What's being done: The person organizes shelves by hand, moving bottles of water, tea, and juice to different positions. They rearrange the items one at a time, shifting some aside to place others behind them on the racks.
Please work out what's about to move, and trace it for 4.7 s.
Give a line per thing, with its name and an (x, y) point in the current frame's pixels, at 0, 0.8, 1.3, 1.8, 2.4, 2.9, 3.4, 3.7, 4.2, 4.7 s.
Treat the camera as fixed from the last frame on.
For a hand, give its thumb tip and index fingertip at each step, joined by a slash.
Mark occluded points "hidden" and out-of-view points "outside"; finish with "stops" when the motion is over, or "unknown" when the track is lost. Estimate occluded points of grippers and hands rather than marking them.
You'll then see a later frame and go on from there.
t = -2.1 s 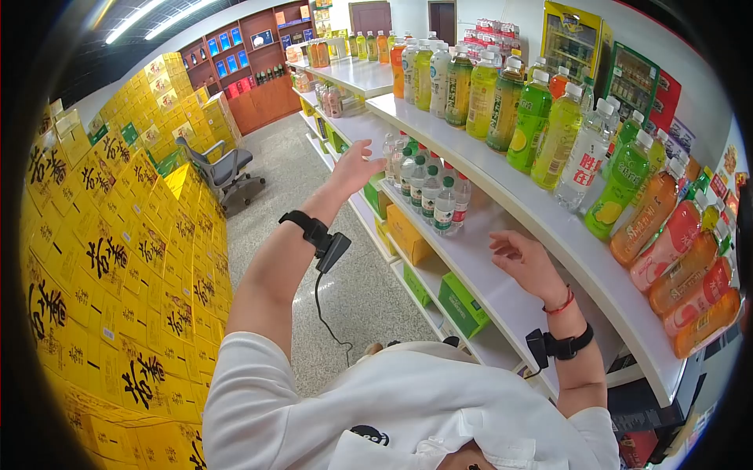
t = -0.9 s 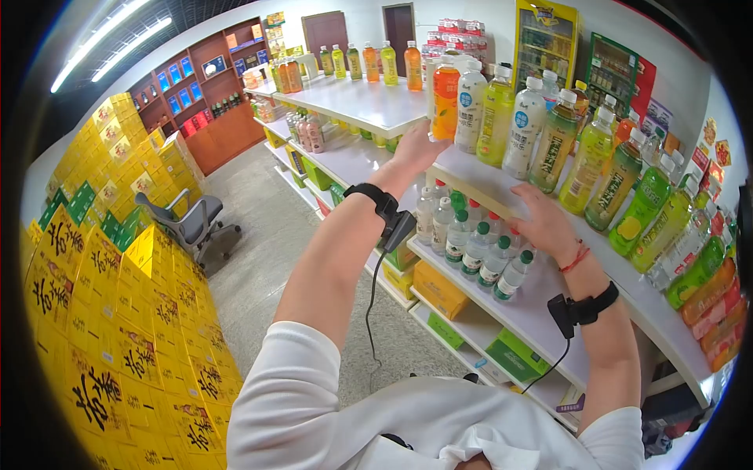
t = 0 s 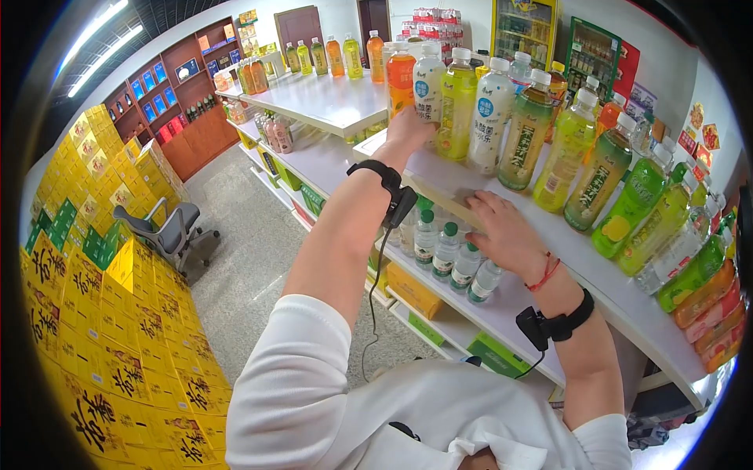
orange juice bottle with bright orange label: (401, 81) (401, 81) (401, 81) (401, 81) (413, 89) (413, 87) (390, 60) stops
white yogurt drink bottle: (428, 92) (375, 99) stops
yellow-green drink bottle: (456, 108) (456, 108) (456, 108) (456, 108) (456, 108) (456, 108) (456, 108) (461, 111) (425, 108) (400, 110)
left hand: (434, 127)/(419, 117) (385, 135)/(367, 126) (383, 125)/(367, 115) (386, 127)/(365, 113) (387, 128)/(367, 113) (389, 130)/(370, 115) (390, 132)/(368, 115) (389, 132)/(370, 118) (387, 131)/(367, 114) (389, 133)/(364, 111)
right hand: (472, 238)/(473, 201) (470, 235)/(470, 200) (470, 231)/(471, 200) (389, 150)/(401, 131) (413, 121)/(416, 108) (410, 128)/(413, 115) (429, 123)/(442, 104) (446, 60)/(458, 35) (405, 57)/(414, 48) (384, 60)/(396, 51)

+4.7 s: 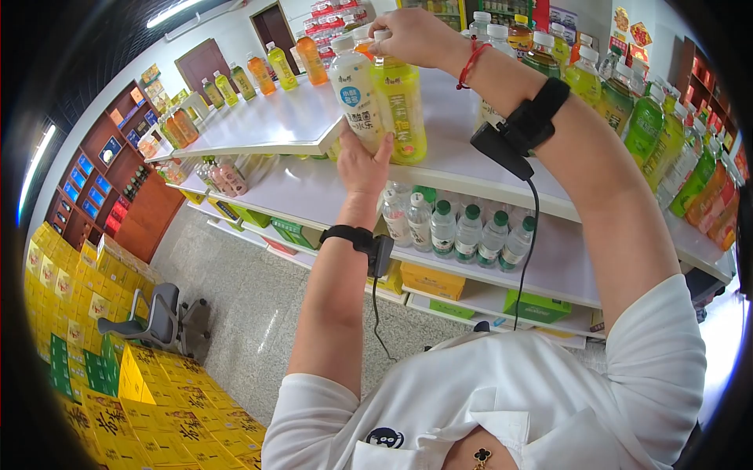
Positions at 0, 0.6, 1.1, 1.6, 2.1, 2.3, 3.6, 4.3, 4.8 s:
white yogurt drink bottle: (491, 106) (495, 95) (458, 87) (422, 64) (423, 77) (423, 77) hidden hidden hidden
jasmine tea bottle with dark green label: (541, 59) (541, 59) (541, 59) (541, 59) (541, 59) (538, 96) (458, 107) (441, 99) (443, 99)
yellow-green drink bottle: (582, 78) (582, 78) (582, 78) (582, 78) (582, 78) (582, 78) (581, 115) (579, 110) (491, 89)
left hand: (389, 134)/(346, 117) (398, 143)/(340, 117) (399, 142)/(341, 115) (400, 142)/(340, 114) (392, 143)/(339, 121) (378, 129)/(330, 111) (480, 85)/(433, 64) (472, 140)/(422, 124) (470, 145)/(428, 135)
right hand: (365, 49)/(373, 36) (471, 28)/(482, 17) (432, 36)/(439, 31) (394, 36)/(387, 28) (471, 24)/(467, 19) (545, 35)/(542, 30) (572, 57)/(571, 46) (566, 54)/(563, 41) (473, 33)/(466, 22)

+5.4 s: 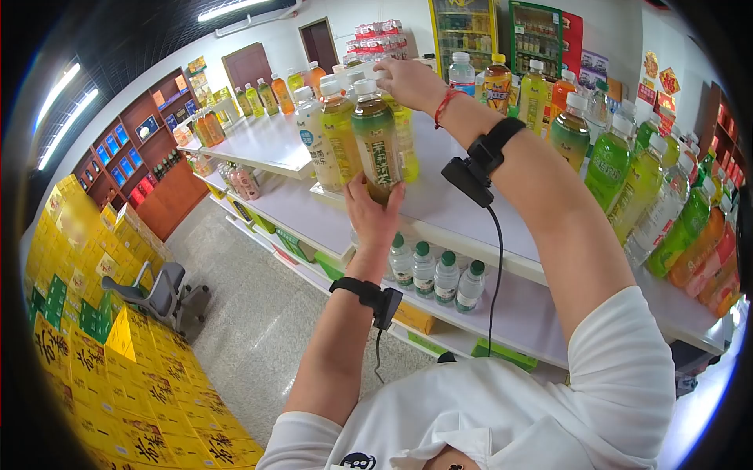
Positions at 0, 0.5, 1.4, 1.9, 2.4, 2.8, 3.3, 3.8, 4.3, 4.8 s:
jasmine tea bottle with dark green label: (568, 136) (568, 136) (568, 162) (493, 157) (417, 149) (415, 149) stops
bright green lemon drink bottle: (607, 166) (607, 166) (607, 166) (615, 197) (613, 196) (611, 194) (513, 152) (436, 134) (436, 133) (482, 137)
left hand: (401, 187)/(363, 174) (400, 184)/(359, 173) (584, 172)/(553, 138) (512, 174)/(480, 153) (441, 162)/(391, 142) (439, 185)/(392, 166) (437, 187)/(391, 166) stops
right hand: (375, 83)/(378, 69) (505, 79)/(497, 58) (621, 132)/(622, 118) (620, 131)/(619, 115) (620, 130)/(619, 112) (614, 128)/(614, 112) (508, 90)/(505, 76) (422, 80)/(424, 68) (428, 88)/(433, 72) (640, 123)/(636, 102)

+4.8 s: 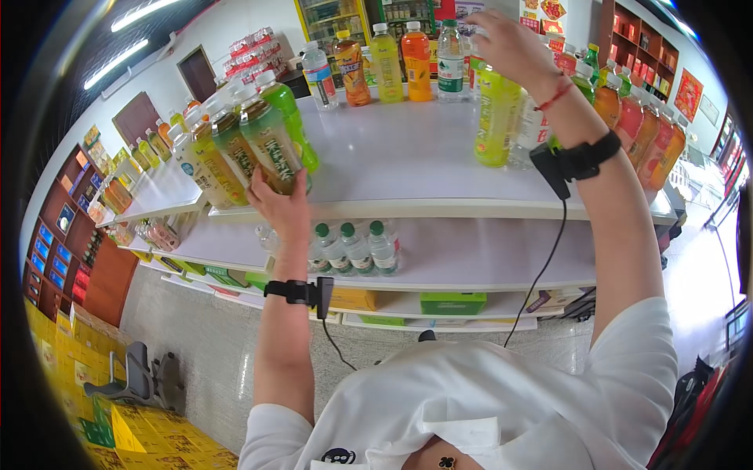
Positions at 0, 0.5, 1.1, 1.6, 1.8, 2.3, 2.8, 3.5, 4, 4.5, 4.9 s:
yellow-green drink bottle: (497, 113) (497, 113) (415, 115) (324, 128) (310, 131) (302, 130) stops
clear water bottle with white and red label: (529, 129) (529, 129) (531, 118) (531, 115) (531, 114) (533, 115) (521, 112) (328, 115) stops
left hand: (303, 172)/(256, 166) (499, 126)/(469, 96) (438, 129)/(402, 127) (354, 139)/(313, 147) (344, 140)/(296, 147) (345, 162)/(292, 165) (342, 163)/(288, 169) (340, 165)/(292, 166) (340, 166)/(291, 166) (341, 164)/(293, 165) (436, 123)/(405, 101)
right hand: (472, 36)/(465, 20) (528, 54)/(525, 47) (532, 54)/(533, 51) (534, 54)/(535, 51) (538, 55)/(539, 51) (535, 54)/(534, 49) (513, 49)/(508, 44) (294, 66)/(294, 63) (280, 73)/(279, 68) (437, 45)/(428, 21) (603, 63)/(598, 52)

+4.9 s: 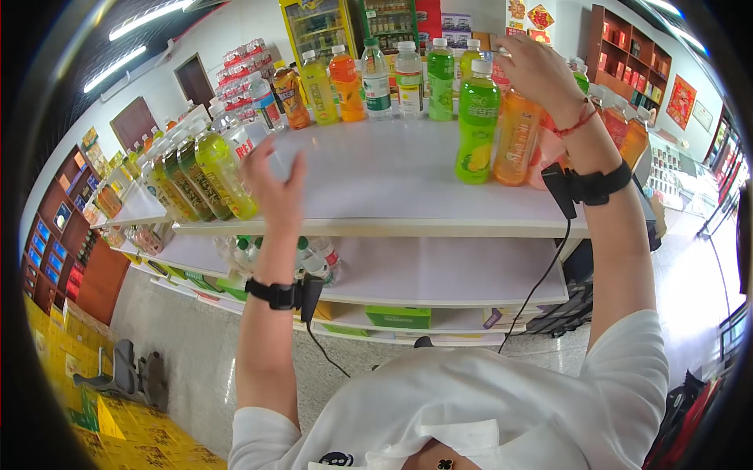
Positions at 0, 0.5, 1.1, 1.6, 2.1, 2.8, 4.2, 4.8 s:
bright green lemon drink bottle: (476, 125) (481, 119) (358, 135) (256, 165) (246, 162) stops
pale orange tea bottle: (516, 134) (522, 133) (521, 140) (515, 137) (485, 131) (262, 135) stops
left hand: (302, 153)/(272, 139) (503, 137)/(460, 101) (380, 145)/(339, 133) (277, 163)/(242, 167) (276, 177)/(226, 173) (278, 191)/(237, 187) (304, 201)/(262, 186) (524, 155)/(472, 118)
right hand: (503, 54)/(501, 43) (520, 78)/(526, 68) (518, 75)/(520, 62) (520, 71)/(521, 57) (485, 71)/(478, 59) (248, 101)/(247, 92) (481, 56)/(469, 41) (587, 90)/(577, 73)

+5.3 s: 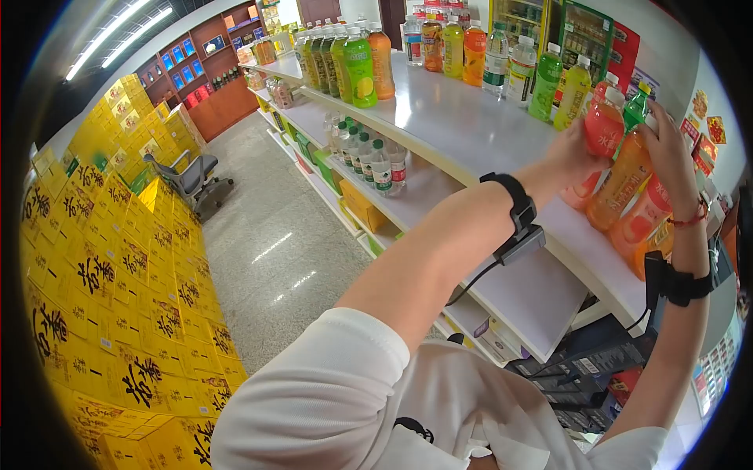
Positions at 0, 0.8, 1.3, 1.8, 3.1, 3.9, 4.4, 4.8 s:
pink peach drink bottle: (594, 146) (364, 72) (380, 64) (377, 67) (375, 66) (379, 74) stops
pale orange tea bottle: (622, 180) (622, 182) (620, 180) (508, 102) (392, 57) (407, 67) stops
pink peach drink bottle: (644, 214) (644, 214) (644, 214) (644, 214) (644, 214) (644, 214) (651, 204) (641, 190)
left hand: (609, 170)/(588, 131) (380, 72)/(359, 66) (396, 72)/(368, 60) (390, 92)/(367, 82) (389, 95)/(361, 82) (447, 84)/(423, 63) (652, 211)/(635, 160) (649, 212)/(635, 170)
right hand: (645, 124)/(650, 104) (654, 131)/(659, 110) (653, 129)/(655, 114) (526, 53)/(529, 43) (389, 29)/(392, 21) (631, 78)/(629, 60) (705, 185)/(706, 164) (705, 191)/(704, 171)

